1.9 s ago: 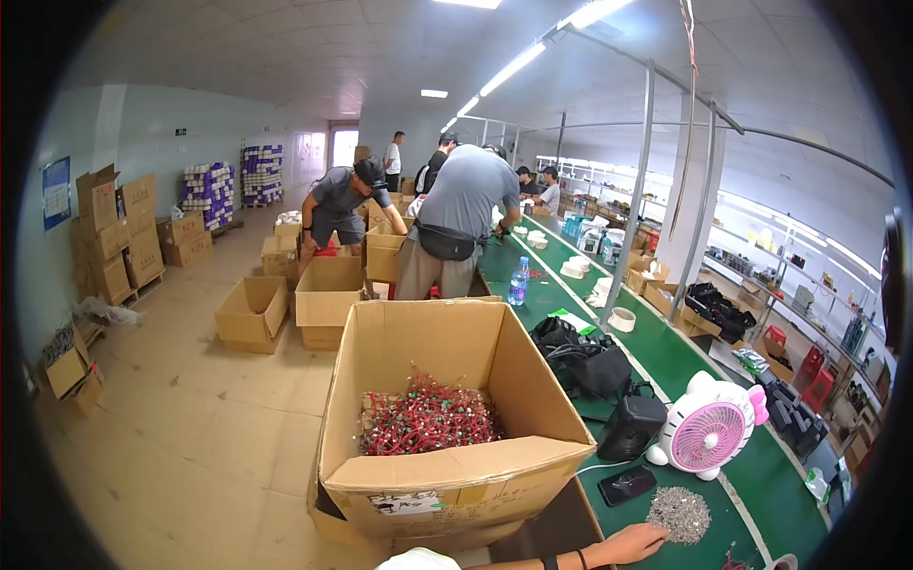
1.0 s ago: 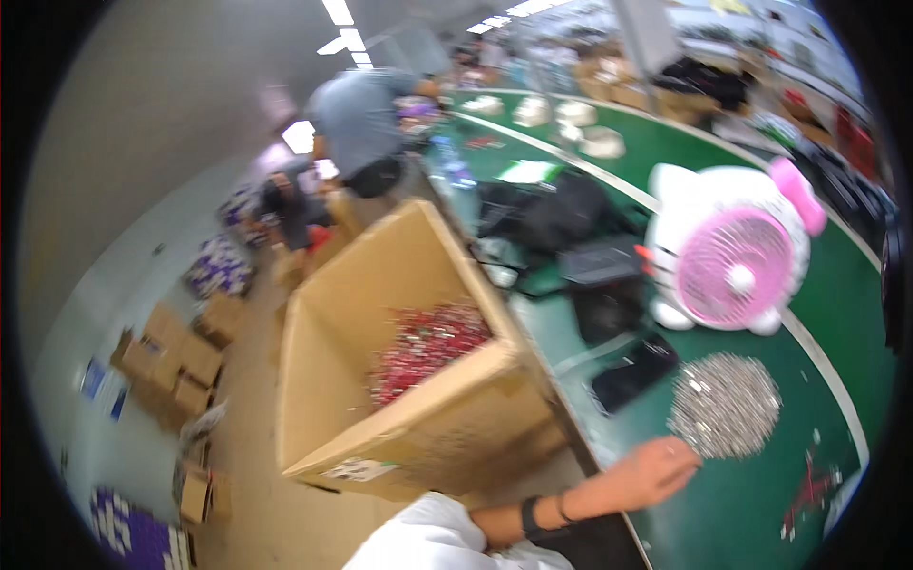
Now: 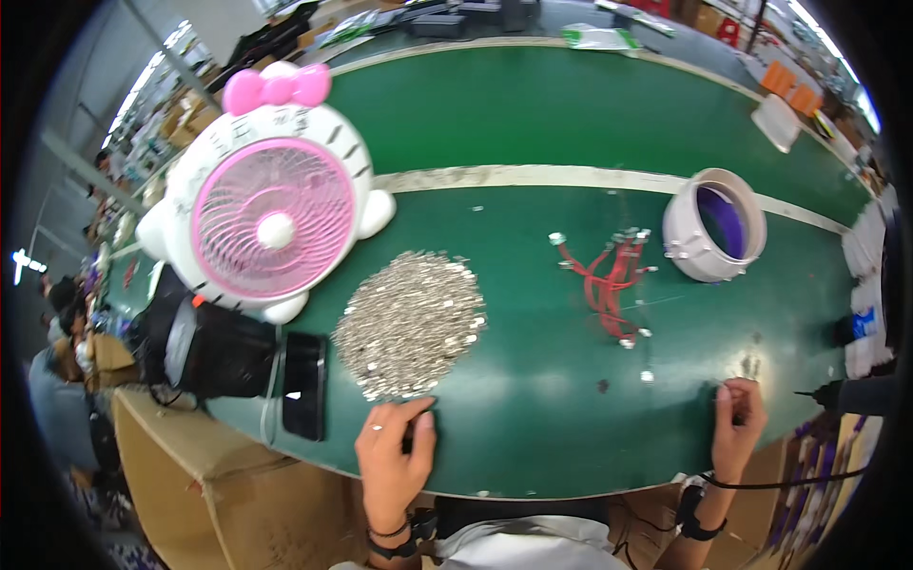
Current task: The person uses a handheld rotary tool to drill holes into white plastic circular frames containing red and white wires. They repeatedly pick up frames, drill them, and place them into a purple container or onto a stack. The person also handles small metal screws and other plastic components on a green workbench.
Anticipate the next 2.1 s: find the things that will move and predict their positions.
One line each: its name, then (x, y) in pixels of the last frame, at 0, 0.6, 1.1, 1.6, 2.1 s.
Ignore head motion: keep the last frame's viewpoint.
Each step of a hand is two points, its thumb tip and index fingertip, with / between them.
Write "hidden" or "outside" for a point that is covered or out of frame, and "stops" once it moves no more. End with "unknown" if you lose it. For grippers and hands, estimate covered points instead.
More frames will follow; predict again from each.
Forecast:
dark gray electric screwdriver: (865, 396) (865, 396) (852, 439) (831, 369) (831, 369)
left hand: (423, 418)/(427, 405) (429, 417)/(425, 395) (423, 409)/(416, 392) (424, 402)/(410, 385) (430, 411)/(431, 392)
right hand: (725, 390)/(727, 389) (746, 397)/(790, 362) (761, 430)/(761, 389) (722, 389)/(712, 379) (762, 405)/(738, 379)

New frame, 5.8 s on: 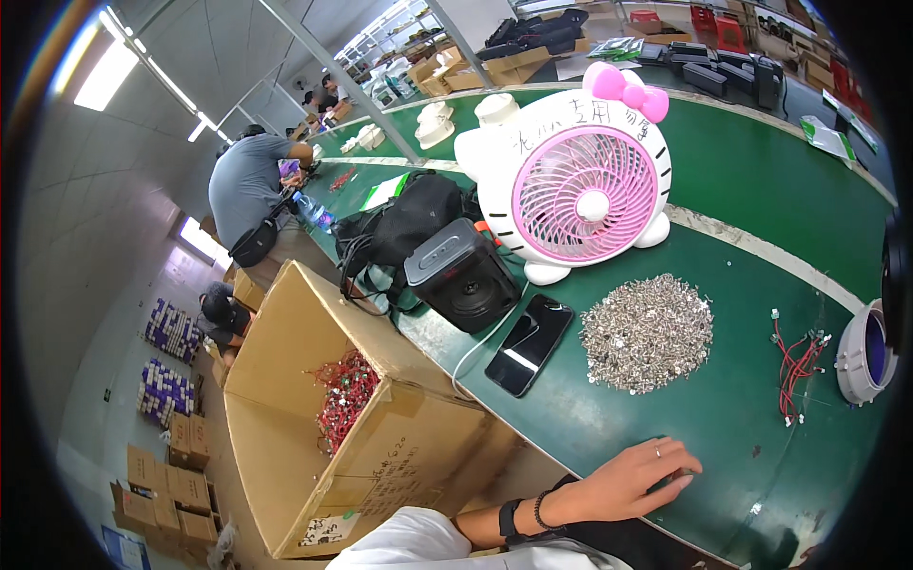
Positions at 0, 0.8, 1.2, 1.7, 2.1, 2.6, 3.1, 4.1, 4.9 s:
white plastic ring frame: hidden hidden hidden hidden (636, 162) (778, 232) (729, 477) (734, 456) (737, 458)
left hand: (681, 481)/(693, 466) (681, 487)/(694, 473) (682, 490)/(695, 474) (752, 199)/(739, 174) (664, 152)/(655, 144) (775, 264)/(787, 251) (676, 527)/(708, 510) (703, 515)/(714, 505) (703, 517)/(710, 509)

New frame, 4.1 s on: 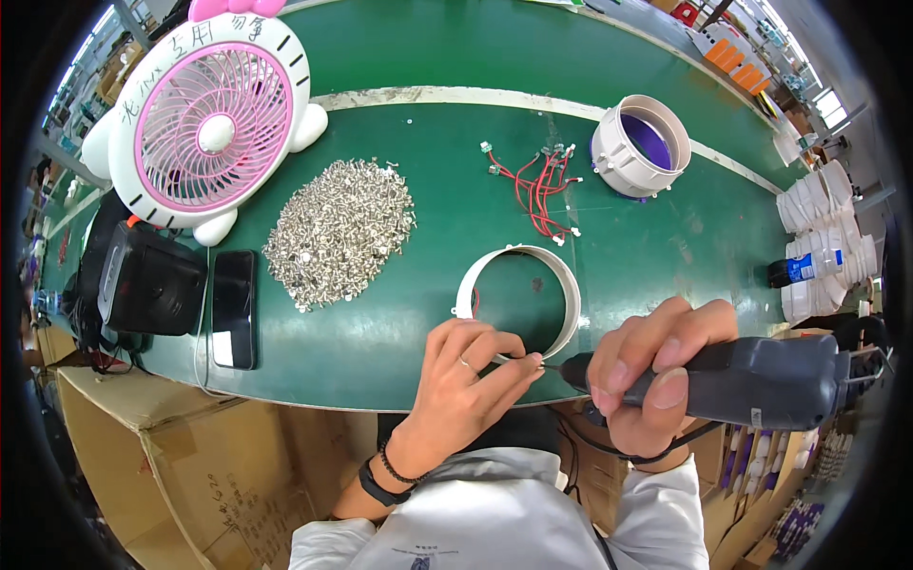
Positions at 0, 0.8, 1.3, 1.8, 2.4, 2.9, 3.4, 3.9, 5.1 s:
dark gray electric screwdriver: (720, 382) (740, 410) (704, 387) (696, 412) (745, 389) (742, 389) (731, 394) (762, 388) (788, 350)
white plastic ring frame: (518, 304) (523, 304) (522, 304) (522, 304) (530, 305) (532, 303) (538, 303) (539, 307) (623, 322)
red wire with connector: (476, 302) (485, 294) (486, 298) (487, 297) (492, 299) (491, 294) (496, 297) (497, 297) (528, 295)
left hand: (530, 373)/(532, 360) (530, 376)/(529, 367) (500, 374)/(520, 357) (508, 373)/(522, 355) (517, 370)/(527, 358) (523, 372)/(525, 356) (524, 376)/(531, 355) (437, 316)/(440, 301) (521, 258)/(528, 228)
right hand: (666, 388)/(668, 342) (720, 436)/(720, 369) (670, 402)/(669, 344) (660, 428)/(647, 378) (772, 403)/(735, 351) (737, 398)/(714, 348) (704, 410)/(691, 357) (785, 398)/(765, 343) (761, 323)/(775, 308)

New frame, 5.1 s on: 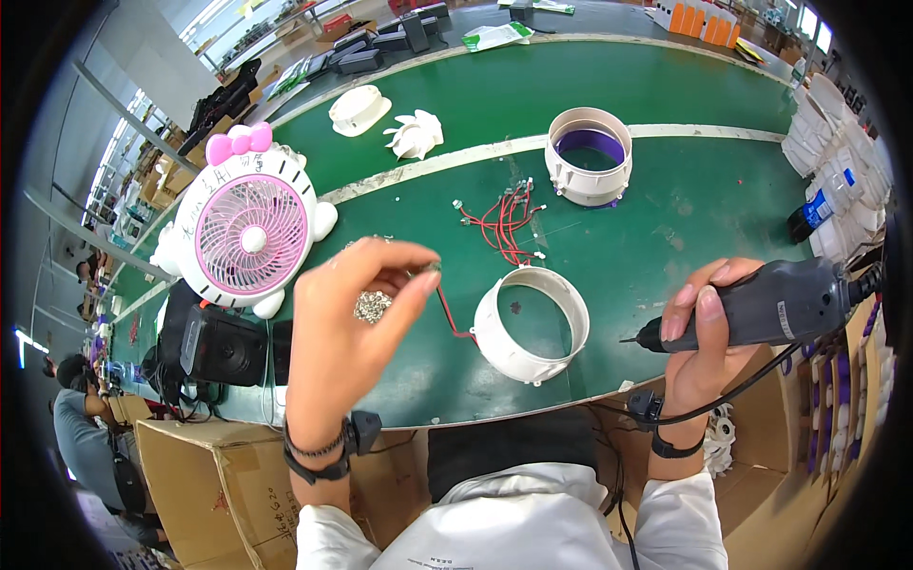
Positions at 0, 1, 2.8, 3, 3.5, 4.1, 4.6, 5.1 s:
dark gray electric screwdriver: (756, 309) (814, 314) (829, 316) (823, 307) (834, 226) stops
white plastic ring frame: (531, 323) (608, 302) (608, 302) (608, 302) (608, 302) (536, 335) (353, 69) (394, 113)
white plastic ring frame: (589, 150) (589, 150) (589, 150) (589, 150) (589, 150) (588, 149) (502, 6) (496, 41)
white plastic fan blade: (414, 134) (414, 134) (526, 86) (708, 321) hidden hidden hidden hidden
left hand: (429, 291)/(428, 270) (503, 300)/(489, 254) (473, 149)/(457, 131) (560, 347)/(550, 292) (665, 459)/(681, 450) (519, 387)/(528, 375) (368, 83)/(364, 70) (407, 125)/(410, 107)
right hand: (702, 289)/(725, 268) (706, 311)/(730, 294) (751, 301)/(765, 292) (746, 277)/(756, 267) (757, 380)/(770, 377) (575, 170)/(575, 158) (502, 24)/(506, 20) (499, 54)/(500, 51)

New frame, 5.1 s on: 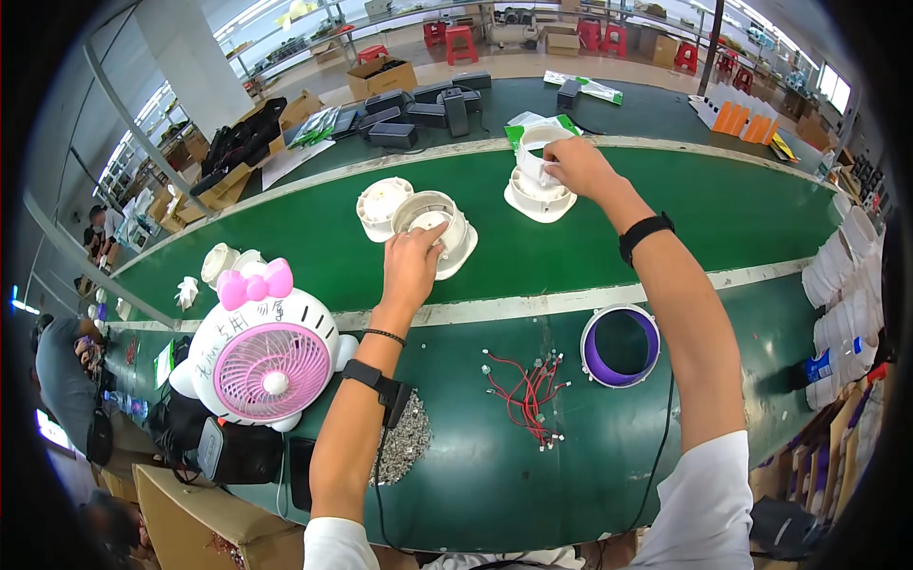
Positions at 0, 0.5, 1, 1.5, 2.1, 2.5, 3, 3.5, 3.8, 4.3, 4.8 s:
white plastic ring frame: (428, 228) (450, 221) (466, 217) (486, 216) (510, 212) (654, 244) stops
white plastic ring frame: (548, 152) (565, 164) (573, 167) (586, 171) (606, 173) (615, 174) (625, 175) (639, 178) (644, 176) (657, 178) (663, 177)
white plastic ring frame: (619, 346) (619, 346) (619, 346) (619, 346) (619, 346) (619, 346) (638, 354) (640, 282) (496, 164) (520, 173) (531, 170)
left hand: (440, 248)/(446, 227) (459, 242)/(468, 222) (478, 241)/(487, 221) (498, 241)/(510, 220) (522, 239)/(533, 216) (589, 278)/(596, 245) (624, 394)/(641, 346) (602, 337)/(628, 322) (497, 180)/(505, 168) (520, 192)/(533, 181) (534, 191)/(551, 167)
right hand: (548, 169)/(550, 163) (567, 175)/(569, 169) (575, 180)/(576, 174) (588, 180)/(588, 173) (603, 184)/(602, 176) (618, 185)/(615, 177) (629, 185)/(624, 177) (644, 186)/(639, 179) (648, 185)/(642, 178) (663, 187)/(658, 180) (672, 187)/(667, 179)

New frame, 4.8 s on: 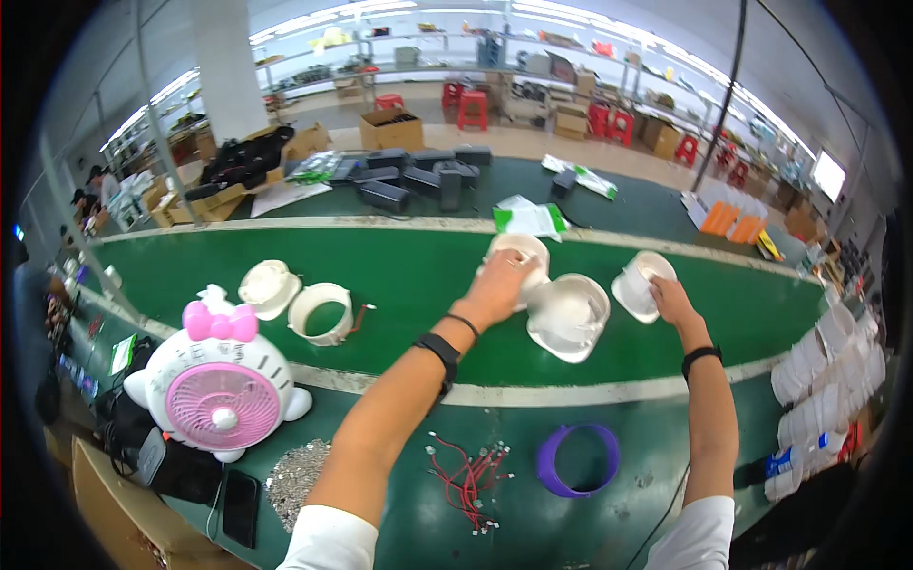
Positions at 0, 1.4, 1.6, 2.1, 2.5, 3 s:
dark gray electric screwdriver: hidden hidden (709, 531) outside outside outside
white plastic ring frame: (648, 281) (688, 318) stops
white plastic ring frame: (518, 262) (570, 316) stops
white plastic ring frame: (321, 313) (421, 539) (416, 546) stops
left hand: (517, 282)/(539, 261) outside/(478, 565) outside/(443, 566) (462, 568)/(459, 559) stops
right hand: (654, 291)/(652, 284) outside (655, 561)/(728, 523) outside outside outside

